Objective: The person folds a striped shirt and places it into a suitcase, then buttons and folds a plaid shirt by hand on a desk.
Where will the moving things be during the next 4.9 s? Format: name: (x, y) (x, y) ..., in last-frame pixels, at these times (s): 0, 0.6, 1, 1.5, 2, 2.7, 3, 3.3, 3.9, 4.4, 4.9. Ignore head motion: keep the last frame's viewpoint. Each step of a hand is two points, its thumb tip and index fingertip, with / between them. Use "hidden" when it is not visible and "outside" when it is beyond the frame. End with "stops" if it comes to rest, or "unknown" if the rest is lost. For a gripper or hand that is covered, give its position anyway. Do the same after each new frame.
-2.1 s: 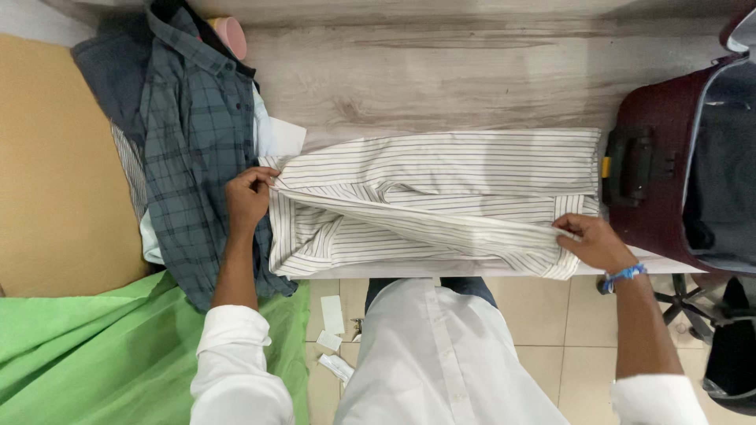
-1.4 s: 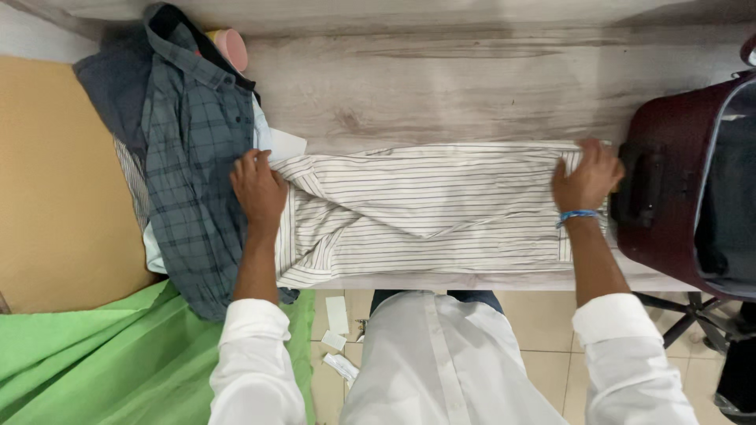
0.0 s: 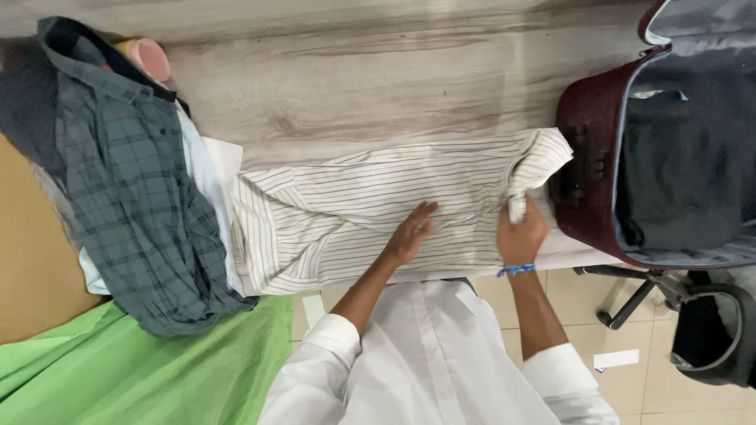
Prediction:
white striped shirt: (390, 215) (367, 221) (415, 209) (411, 201) (404, 190) (391, 212) (395, 216) (398, 221) (468, 229) (732, 195) (645, 161)
left hand: (432, 222)/(437, 208) (399, 228)/(387, 221) (417, 246)/(404, 228) (383, 227)/(376, 225) (389, 231)/(386, 221) (340, 219)/(337, 213) (354, 215)/(334, 208) (371, 227)/(346, 206) (423, 249)/(413, 205) (691, 221)/(675, 175) (694, 214)/(692, 149)
right hand: (504, 202)/(512, 193) (460, 207)/(492, 195) (508, 199)/(518, 190) (429, 228)/(441, 208) (432, 199)/(436, 186) (418, 256)/(420, 235) (421, 211)/(453, 190) (427, 225)/(437, 198) (530, 242)/(543, 212) outside (713, 153)/(745, 115)

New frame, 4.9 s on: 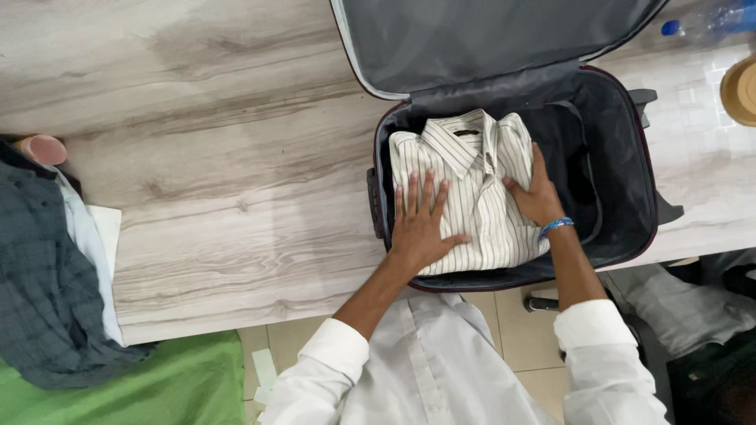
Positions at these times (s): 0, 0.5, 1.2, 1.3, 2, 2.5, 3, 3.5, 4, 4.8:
dark green plaid shirt: (45, 272) (45, 272) (45, 272) (45, 272) (45, 272) (41, 251) (57, 261) (230, 250) (252, 238) (195, 230)
left hand: (469, 238)/(444, 180) (428, 274)/(435, 191) (433, 253)/(432, 173) (434, 253)/(432, 175) (262, 273)/(244, 247) (113, 249)/(88, 241) (169, 275)/(167, 264) (280, 301)/(280, 279) (297, 295)/(280, 265) (237, 263)/(241, 256)
right hand: (502, 182)/(535, 145) (454, 250)/(457, 174) (455, 245)/(458, 170) (455, 246)/(459, 170) (309, 268)/(316, 244) (309, 280)/(320, 248) (241, 274)/(261, 247) (320, 250)/(321, 241) (320, 243)/(319, 237) (214, 258)/(185, 248)

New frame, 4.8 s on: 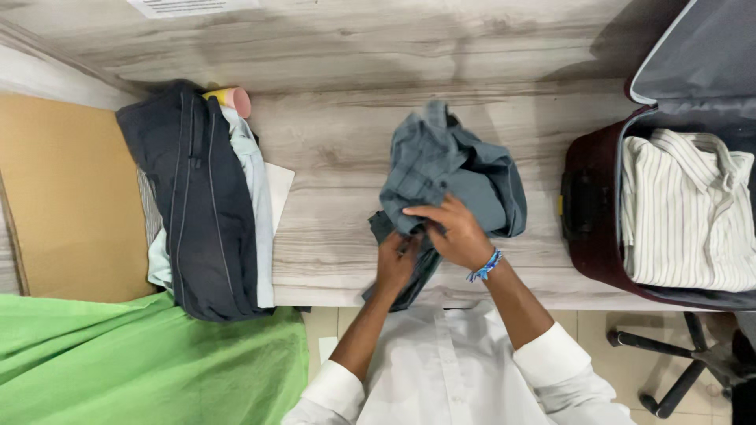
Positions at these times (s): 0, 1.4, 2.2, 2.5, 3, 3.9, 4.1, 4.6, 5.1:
dark green plaid shirt: (446, 195) (398, 238) (427, 227) (436, 226) (430, 225) (425, 262) (402, 196) (392, 219) (385, 207)
left hand: (418, 237)/(418, 231) (387, 254)/(385, 246) (393, 190)/(374, 172) (403, 186)/(390, 170) (406, 177)/(400, 172) (433, 168)/(427, 103) (424, 269)/(420, 236) (310, 242)/(313, 251) (272, 188)/(274, 197)
right hand: (431, 227)/(409, 212) (413, 257)/(420, 239) (396, 282)/(393, 273) (407, 275)/(405, 263) (426, 249)/(430, 239) (445, 243)/(452, 222) (409, 249)/(412, 234) (473, 272)/(482, 270) (515, 245)/(521, 233)

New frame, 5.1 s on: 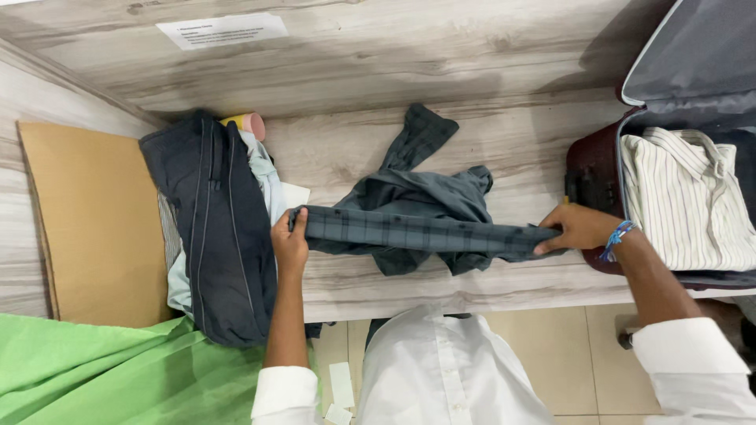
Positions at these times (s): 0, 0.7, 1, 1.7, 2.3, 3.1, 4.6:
dark green plaid shirt: (423, 218) (425, 197) (428, 225) (415, 233) (415, 231) (418, 221) (421, 201)
left hand: (304, 208)/(305, 216) (271, 239)/(273, 237) (300, 287)/(300, 290) (310, 250)/(295, 241) (335, 199)/(330, 193) (346, 188)/(346, 176) (269, 155)/(267, 157)
right hand: (538, 250)/(541, 240) (597, 254)/(593, 228) (606, 286)/(600, 275) (525, 230)/(519, 209) (463, 222)/(463, 208) (378, 206)/(386, 186) (553, 207)/(557, 190)

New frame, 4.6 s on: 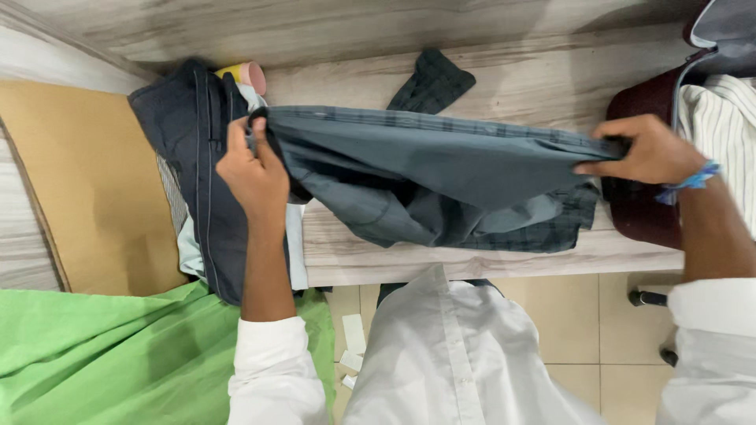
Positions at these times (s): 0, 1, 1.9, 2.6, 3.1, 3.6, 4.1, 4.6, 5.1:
dark green plaid shirt: (437, 171) (446, 168) (440, 171) (429, 163) (421, 161) (417, 161) (418, 162) (420, 161) (429, 161)
left hand: (260, 120)/(258, 123) (314, 194)/(307, 171) (346, 261)/(344, 260) (328, 212)/(330, 208) (320, 229)/(318, 221) (319, 213)/(324, 213) (320, 218)/(321, 223) (333, 181)/(338, 170) (341, 181)/(350, 172)
right hand: (584, 176)/(589, 156) (590, 184)/(593, 177) (509, 240)/(512, 233) (367, 215)/(364, 197) (376, 198)/(379, 188) (352, 209)/(347, 187) (337, 216)/(340, 206) (343, 235)/(339, 227) (349, 229)/(347, 221)

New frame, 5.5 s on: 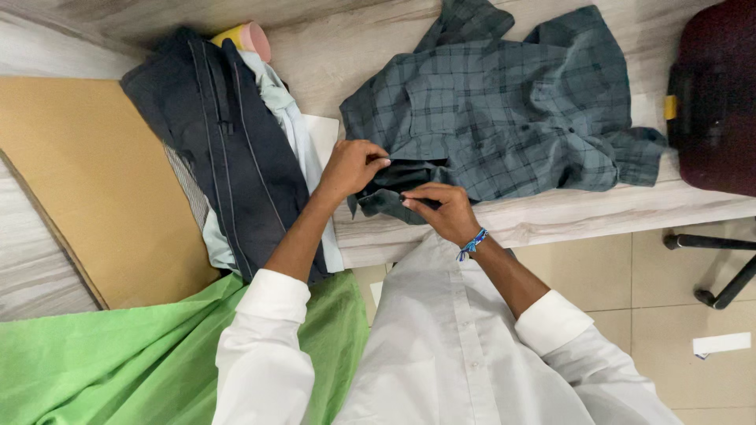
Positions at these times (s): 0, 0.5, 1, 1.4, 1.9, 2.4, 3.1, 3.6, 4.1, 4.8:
dark green plaid shirt: (490, 120) (511, 132) (527, 136) (536, 140) (533, 141) (538, 144) (523, 145) (503, 148) stops
left hand: (388, 163)/(385, 158) (421, 189)/(412, 185) (431, 196)/(426, 188) (444, 203)/(444, 192) (440, 209)/(445, 197) (440, 214)/(444, 206) (436, 212)/(436, 205) (411, 235)/(399, 229) (446, 222)/(452, 206) (450, 207)/(446, 203)
right hand: (406, 204)/(405, 194) (430, 200)/(427, 189) (440, 200)/(437, 192) (448, 201)/(446, 193) (445, 201)/(447, 191) (451, 206)/(447, 196) (446, 212)/(453, 193) (476, 227)/(479, 215) (472, 233)/(471, 222) (465, 221)/(466, 211)

